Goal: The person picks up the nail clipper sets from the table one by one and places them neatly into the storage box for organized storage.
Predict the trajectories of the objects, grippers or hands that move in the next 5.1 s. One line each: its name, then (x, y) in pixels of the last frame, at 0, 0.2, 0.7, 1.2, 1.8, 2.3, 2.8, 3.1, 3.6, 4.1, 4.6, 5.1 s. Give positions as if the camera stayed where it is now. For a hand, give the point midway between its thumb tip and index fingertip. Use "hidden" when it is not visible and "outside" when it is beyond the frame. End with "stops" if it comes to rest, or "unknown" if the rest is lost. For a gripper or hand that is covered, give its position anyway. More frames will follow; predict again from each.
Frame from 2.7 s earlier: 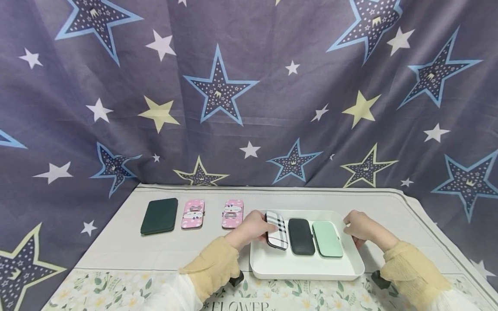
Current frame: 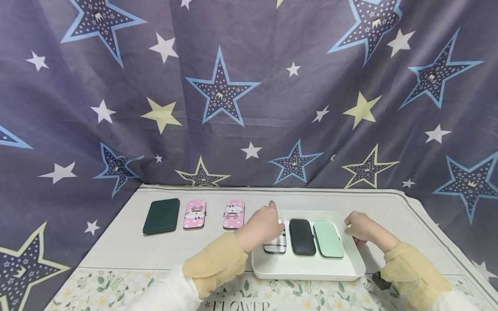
left hand: (270, 212) (270, 202) (259, 181) (243, 180) (231, 190) (227, 198) (229, 208) (230, 207) (230, 206) (228, 209) (224, 209) (226, 205)

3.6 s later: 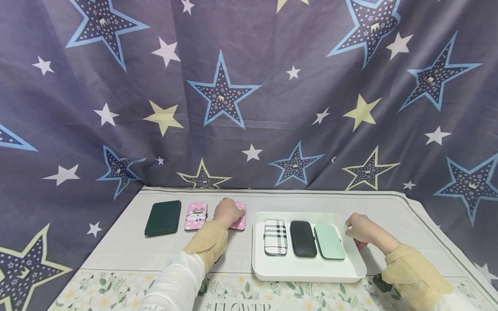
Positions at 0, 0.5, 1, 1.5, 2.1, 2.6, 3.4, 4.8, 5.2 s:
pink cartoon nail clipper case: (237, 217) (236, 216) (236, 216) (238, 211) (248, 198) (271, 194) (312, 204) (333, 233) (332, 235)
left hand: (231, 208) (229, 210) (225, 211) (227, 207) (239, 195) (262, 190) (302, 198) (320, 228) (320, 230)

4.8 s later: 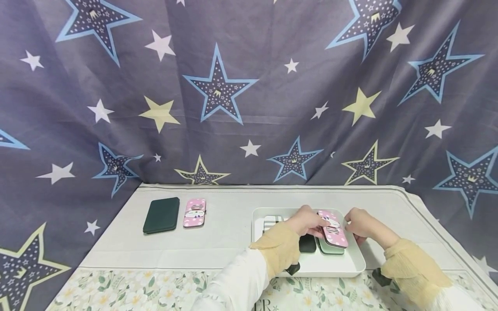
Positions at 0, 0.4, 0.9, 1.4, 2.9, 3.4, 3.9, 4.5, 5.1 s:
left hand: (320, 224) (319, 226) (319, 228) (316, 229) (314, 200) (295, 180) (249, 182) (214, 189) (199, 191)

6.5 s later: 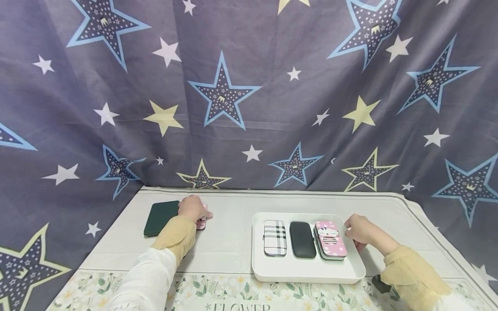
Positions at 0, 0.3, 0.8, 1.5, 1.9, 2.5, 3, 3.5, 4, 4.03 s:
pink cartoon nail clipper case: (199, 219) (201, 216) (199, 215) (199, 215) (201, 212) (212, 203) (222, 193) (239, 188) (269, 199) (271, 200)
left hand: (199, 211) (197, 209) (187, 204) (185, 204) (189, 205) (202, 195) (213, 185) (230, 181) (257, 188) (259, 189)

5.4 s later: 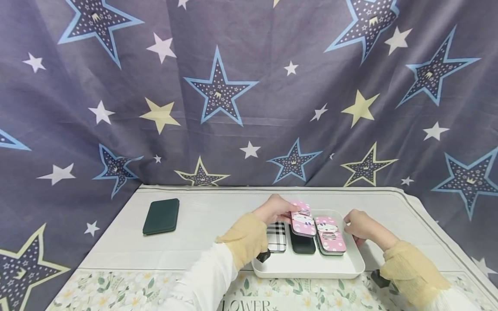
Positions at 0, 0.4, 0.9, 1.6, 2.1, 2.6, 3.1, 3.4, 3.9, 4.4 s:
pink cartoon nail clipper case: (303, 219) (306, 226) (304, 230) stops
left hand: (292, 210) (294, 216) (293, 219) (289, 220) (287, 219) (288, 219) (288, 205) (288, 200) (266, 199) (224, 193)

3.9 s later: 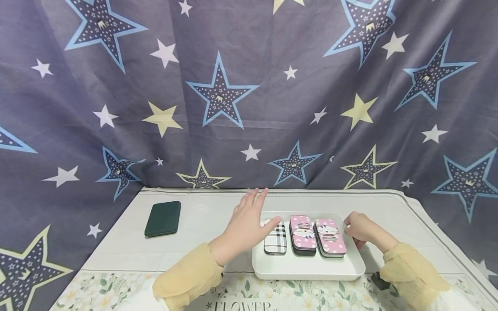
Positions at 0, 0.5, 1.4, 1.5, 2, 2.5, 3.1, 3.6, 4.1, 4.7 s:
left hand: (267, 201) (225, 194) (167, 187) (163, 188) (156, 198) (158, 210) (155, 209) (156, 207) (152, 208) (152, 205)

